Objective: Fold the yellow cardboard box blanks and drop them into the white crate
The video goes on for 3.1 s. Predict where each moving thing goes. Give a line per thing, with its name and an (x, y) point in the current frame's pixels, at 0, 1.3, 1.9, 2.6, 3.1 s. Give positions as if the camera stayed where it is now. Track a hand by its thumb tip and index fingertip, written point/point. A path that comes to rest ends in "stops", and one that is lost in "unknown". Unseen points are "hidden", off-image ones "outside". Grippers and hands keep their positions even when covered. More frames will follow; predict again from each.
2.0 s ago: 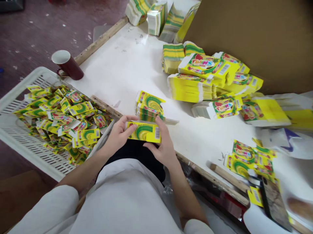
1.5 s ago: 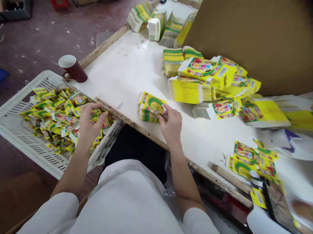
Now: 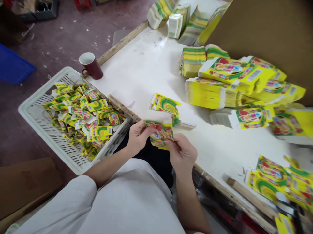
left hand: (158, 128)/(158, 126) (160, 137)/(151, 118) (151, 125)/(147, 115) (151, 123)/(150, 115) (105, 107)/(98, 102)
right hand: (166, 140)/(164, 135) (171, 136)/(175, 124) (159, 143)/(157, 134) (159, 138)/(171, 119) (172, 118)/(179, 105)

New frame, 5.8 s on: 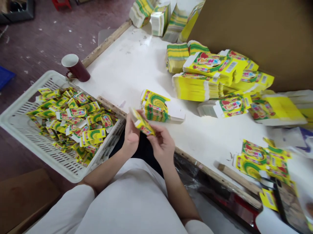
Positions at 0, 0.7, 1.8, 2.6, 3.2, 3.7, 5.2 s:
yellow cardboard box blank: (142, 123) (153, 133) (146, 127) hidden hidden hidden hidden
yellow cardboard box blank: (156, 101) (156, 101) (156, 101) (156, 101) (135, 126) (137, 131) (157, 129)
left hand: (138, 133)/(147, 120) (149, 146)/(154, 125) (142, 124)/(135, 118) (89, 109)/(78, 100) (134, 123)/(147, 120) (138, 133)/(152, 123) (152, 144)/(155, 120)
right hand: (149, 134)/(149, 126) (157, 139)/(170, 122) (152, 139)/(149, 129) (164, 112)/(169, 100) (144, 142)/(147, 133) (144, 140)/(152, 133) (165, 135)/(181, 113)

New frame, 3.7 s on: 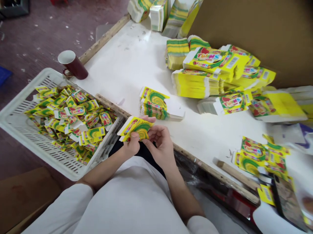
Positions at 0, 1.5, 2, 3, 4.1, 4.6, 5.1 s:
yellow cardboard box blank: (135, 129) (156, 127) (150, 132) (147, 125) (146, 123) (144, 124) hidden
left hand: (136, 131)/(150, 121) (150, 142)/(154, 118) (148, 146)/(154, 126) (142, 118)/(140, 118) (141, 121)/(143, 122) (141, 123)/(140, 126) (82, 109)/(78, 115)
right hand: (143, 138)/(151, 131) (164, 133)/(180, 111) (148, 142)/(150, 118) (153, 135)/(148, 128) (152, 133)/(159, 112) (149, 131)/(161, 111) (159, 107)/(161, 97)

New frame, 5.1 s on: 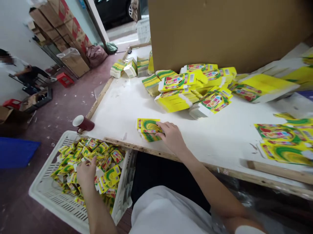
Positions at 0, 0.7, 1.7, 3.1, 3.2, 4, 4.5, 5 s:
yellow cardboard box blank: (149, 125) (130, 152) (144, 148) (146, 152) (146, 154) (121, 149) (107, 160) (107, 160)
yellow cardboard box blank: hidden (152, 125) (152, 125) (152, 125) (152, 125) (152, 125) (146, 130) (130, 154)
left hand: (96, 155)/(94, 162) (123, 155)/(132, 139) unknown
right hand: (157, 130)/(155, 122) (141, 158)/(139, 150) (157, 148)/(151, 148) (155, 157)/(148, 150) (156, 160)/(149, 153) (153, 145)/(154, 126) (155, 140)/(150, 130) (138, 171)/(138, 156)

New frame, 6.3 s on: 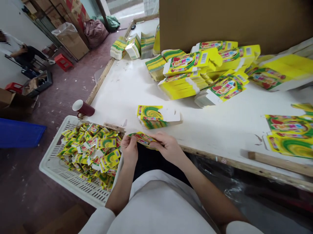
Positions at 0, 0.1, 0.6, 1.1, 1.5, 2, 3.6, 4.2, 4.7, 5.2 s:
yellow cardboard box blank: (143, 138) (141, 137) (151, 146) (147, 146) (145, 138) (146, 139) hidden hidden hidden hidden
yellow cardboard box blank: (152, 112) (152, 112) (152, 112) (152, 112) (152, 112) (152, 112) (150, 113) (128, 139) (148, 140) (157, 151)
left hand: (136, 135)/(135, 132) (131, 136)/(132, 130) (156, 156)/(151, 137) (154, 153)/(152, 138) (143, 140)/(134, 133) (141, 137)/(136, 132) unknown
right hand: (150, 141)/(144, 138) (153, 140)/(148, 136) (154, 146)/(159, 125) (148, 154)/(146, 132) (155, 143)/(149, 134) (154, 146)/(148, 138) (158, 119)/(155, 110) (137, 160)/(136, 143) (159, 140)/(149, 140) (152, 145)/(146, 130)

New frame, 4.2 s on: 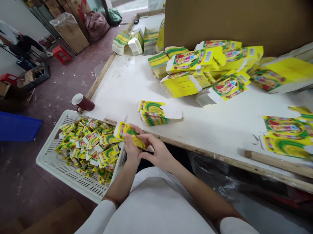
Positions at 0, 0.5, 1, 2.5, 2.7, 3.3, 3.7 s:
yellow cardboard box blank: (129, 134) (149, 135) (158, 146) (148, 133) (142, 135) hidden hidden
yellow cardboard box blank: (153, 109) (153, 109) (153, 109) (153, 109) (153, 109) (145, 121) (131, 133)
left hand: (121, 134)/(134, 130) (128, 144)/(132, 123) (155, 153)/(155, 133) (141, 132)/(132, 124) (133, 132)/(127, 127) (132, 135)/(125, 121) (120, 132)/(135, 126)
right hand: (138, 154)/(137, 138) (160, 136)/(151, 135) (153, 141)/(148, 125) (152, 139)/(151, 128) (146, 141)/(152, 116) (154, 130)/(152, 120) (139, 153)/(139, 138)

